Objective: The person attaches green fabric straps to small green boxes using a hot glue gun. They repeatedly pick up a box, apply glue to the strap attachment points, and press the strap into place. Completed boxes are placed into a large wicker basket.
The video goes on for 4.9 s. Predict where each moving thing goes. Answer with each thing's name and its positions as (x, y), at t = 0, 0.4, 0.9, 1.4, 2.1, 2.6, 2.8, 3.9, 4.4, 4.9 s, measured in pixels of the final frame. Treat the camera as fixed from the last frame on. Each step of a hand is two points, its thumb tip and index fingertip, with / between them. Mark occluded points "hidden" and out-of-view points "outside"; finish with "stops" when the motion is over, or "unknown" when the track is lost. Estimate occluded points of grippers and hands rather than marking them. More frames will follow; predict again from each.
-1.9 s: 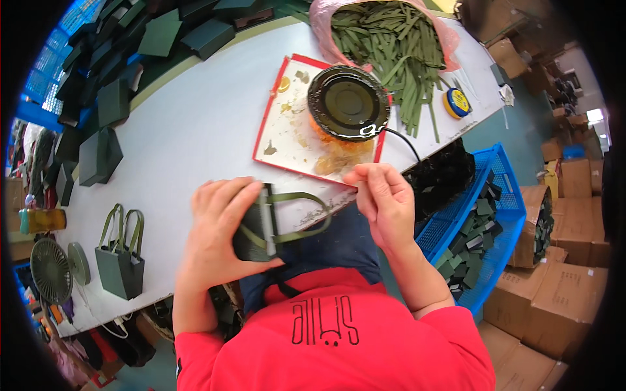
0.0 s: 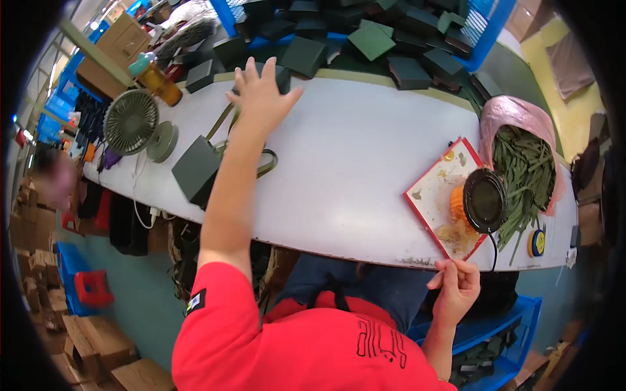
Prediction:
left hand: (297, 92)/(269, 60) (285, 109)/(261, 79) (188, 206)/(184, 197) (208, 289)/(207, 303) (224, 239)/(213, 249) (245, 203)/(237, 203) (210, 237)/(199, 235) (263, 245)/(254, 238) (298, 271)/(299, 269) (330, 300)/(337, 283)
right hand: (451, 265)/(453, 260) (484, 270)/(467, 266) (474, 258)/(468, 252) (431, 268)/(415, 268) (353, 268)/(346, 272) (369, 273)/(362, 274) (365, 273)/(361, 273) (364, 272)/(362, 271) (368, 273)/(367, 278) (356, 277)/(361, 286)

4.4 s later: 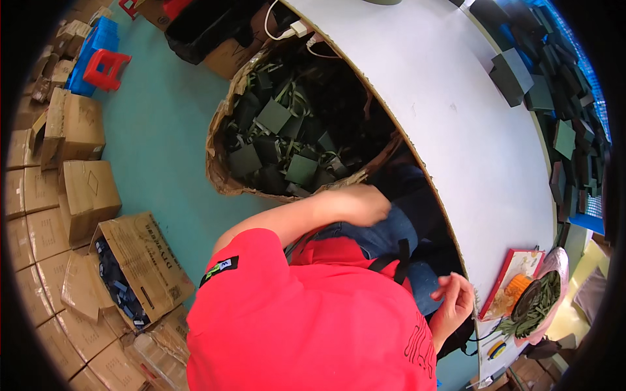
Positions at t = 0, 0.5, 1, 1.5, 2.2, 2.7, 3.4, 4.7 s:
left hand: (382, 216)/(379, 213) (442, 286)/(455, 276) (439, 274)/(437, 270) (418, 240)/(417, 237) (277, 165)/(274, 152) (280, 162)/(274, 154) (280, 158)/(268, 151) (280, 181)/(276, 177)
right hand: (459, 280)/(453, 281) (451, 275)/(443, 283) (449, 270)/(437, 279) (460, 271)/(464, 261) (447, 269)/(449, 261) (448, 267)/(447, 259) (445, 267)/(444, 259) (440, 287)/(441, 281)

